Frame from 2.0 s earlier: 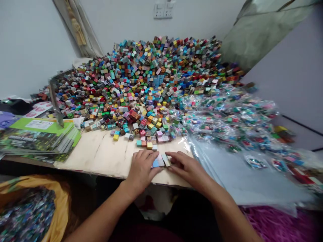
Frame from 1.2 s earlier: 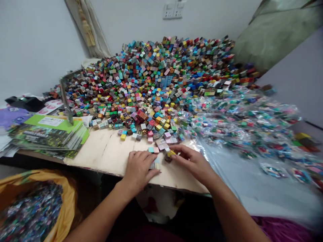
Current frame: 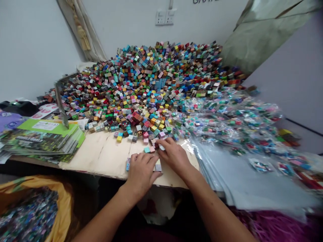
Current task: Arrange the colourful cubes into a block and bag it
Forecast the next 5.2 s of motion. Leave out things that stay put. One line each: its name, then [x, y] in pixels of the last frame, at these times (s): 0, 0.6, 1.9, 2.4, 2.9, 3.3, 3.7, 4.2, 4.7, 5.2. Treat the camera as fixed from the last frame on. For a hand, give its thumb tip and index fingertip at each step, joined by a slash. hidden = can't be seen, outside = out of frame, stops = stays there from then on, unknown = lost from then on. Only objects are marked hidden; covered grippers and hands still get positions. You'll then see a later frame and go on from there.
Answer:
double row of colourful cubes with blue and maroon ends: [143, 165] [139, 164] [133, 163] [132, 163] [136, 162] [133, 162] [129, 162] stops
left hand: [160, 173]/[158, 158] [157, 173]/[156, 156] [151, 171]/[152, 158] [155, 169]/[157, 157] [159, 173]/[159, 156] [158, 172]/[160, 161] [156, 171]/[159, 163] [150, 171]/[150, 155] [148, 169]/[149, 154] [110, 167]/[114, 156]
right hand: [161, 149]/[156, 142] [164, 155]/[158, 150] [165, 168]/[162, 159] [164, 152]/[155, 146] [168, 169]/[161, 158] [158, 147]/[152, 142] [145, 141]/[142, 138] [161, 167]/[155, 150] [154, 167]/[152, 156] [152, 166]/[150, 155]

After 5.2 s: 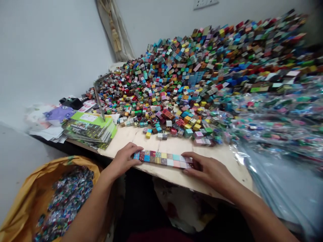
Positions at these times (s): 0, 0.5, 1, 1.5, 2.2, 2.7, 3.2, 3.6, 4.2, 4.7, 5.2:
double row of colourful cubes with blue and maroon ends: [161, 159] [160, 158] [141, 145] stops
double row of colourful cubes with a green and pink end: [203, 141] [203, 141] [205, 140] [189, 148] [192, 151] [199, 157] [189, 164] stops
clump of teal and grey cubes: hidden hidden [186, 134] [186, 134] [186, 134] [186, 134] [186, 134] [186, 134] [186, 134] [184, 140] [186, 141]
left hand: [141, 160]/[144, 150] [138, 156]/[142, 148] [163, 177]/[165, 164] [190, 180]/[192, 168] [188, 155]/[192, 143] [195, 164]/[195, 151] [193, 170]/[192, 159] [194, 174]/[192, 154] [192, 170]/[194, 157] [191, 170]/[193, 157] [194, 171]/[195, 158]
right hand: [186, 168]/[182, 156] [183, 166]/[181, 156] [200, 139]/[201, 133] [201, 156]/[195, 149] [200, 158]/[192, 147] [214, 153]/[215, 149] [208, 169]/[201, 157] [206, 166]/[202, 156] [254, 121]/[251, 113] [201, 131]/[196, 126] [207, 169]/[202, 158]

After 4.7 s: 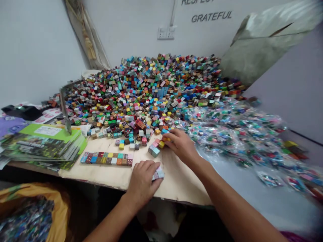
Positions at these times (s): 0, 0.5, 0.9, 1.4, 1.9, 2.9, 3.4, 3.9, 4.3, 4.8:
double row of colourful cubes with a green and pink end: [156, 174] [158, 175] [157, 176] [156, 180] [160, 179] [153, 177] [150, 177] stops
yellow and brown cube piece: hidden [181, 153] [181, 153] [181, 153] [181, 153] [181, 153] [179, 159] [177, 183] [176, 182] hidden
left hand: [160, 179]/[161, 165] [162, 180]/[162, 167] [162, 180]/[162, 168] [162, 188]/[163, 169] [161, 188]/[162, 171] [169, 188]/[172, 173] [170, 184]/[172, 171] [168, 185]/[173, 170] [173, 184]/[176, 171] [174, 186]/[175, 175]
right hand: [166, 140]/[163, 136] [172, 176]/[167, 165] [186, 163]/[185, 158] [172, 183]/[170, 164] [179, 173]/[173, 161] [188, 171]/[184, 166] [178, 160]/[177, 157] [181, 190]/[175, 178] [179, 187]/[178, 180] [177, 161]/[174, 155]

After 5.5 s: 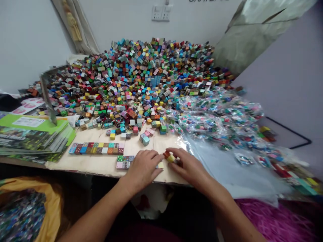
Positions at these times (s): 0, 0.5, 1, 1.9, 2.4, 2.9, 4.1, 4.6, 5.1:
clump of teal and grey cubes: [144, 139] [144, 139] [144, 139] [145, 139] [167, 160] [163, 163] hidden hidden hidden
left hand: [162, 170]/[164, 158] [161, 170]/[164, 154] [165, 175]/[164, 157] [159, 171]/[157, 159] [159, 171]/[159, 157] [159, 170]/[158, 157] [162, 169]/[163, 156] [166, 170]/[165, 156] [118, 168]/[118, 155]
right hand: [172, 162]/[166, 151] [177, 164]/[171, 152] [174, 162]/[167, 152] [147, 142]/[144, 135] [166, 166]/[163, 152] [167, 166]/[163, 157] [173, 165]/[168, 153] [172, 167]/[167, 155] [169, 169]/[164, 153]

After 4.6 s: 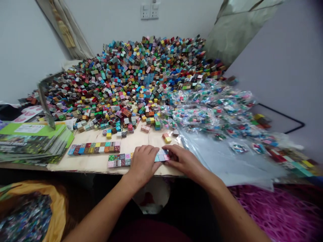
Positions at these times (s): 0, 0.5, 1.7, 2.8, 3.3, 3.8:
double row of colourful cubes with a green and pink end: [138, 158] [136, 158] [87, 147] [89, 148] [91, 147] [92, 146]
left hand: [161, 164]/[159, 150] [114, 164]/[113, 152] [53, 161]/[56, 149] [62, 162]/[66, 150] [61, 158]/[61, 150] [99, 154]/[102, 139]
right hand: [167, 160]/[162, 149] [164, 162]/[159, 147] [111, 146]/[114, 137] [114, 148]/[116, 139] [120, 151]/[116, 134] [116, 151]/[109, 135]

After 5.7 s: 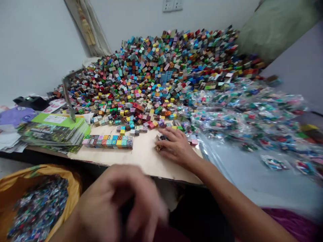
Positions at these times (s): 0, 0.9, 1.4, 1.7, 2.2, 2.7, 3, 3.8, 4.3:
small group of grey and white patterned cubes: [160, 144] [162, 152] [153, 157] [151, 160] [153, 161] [158, 159] [157, 159] [160, 161] [160, 162]
left hand: [129, 199]/[138, 167] [166, 157]/[165, 145] [157, 164]/[154, 153] [159, 170]/[150, 148] [155, 165]/[155, 152] [161, 167]/[159, 150] [161, 167]/[159, 154] [166, 169]/[164, 150] [166, 167]/[166, 151]
right hand: [162, 149]/[156, 144] [176, 160]/[171, 151] [161, 140]/[159, 134] [169, 152]/[166, 146] [166, 152]/[160, 144] [169, 143]/[161, 138] [170, 146]/[164, 142] [189, 158]/[185, 154] [172, 167]/[169, 155]

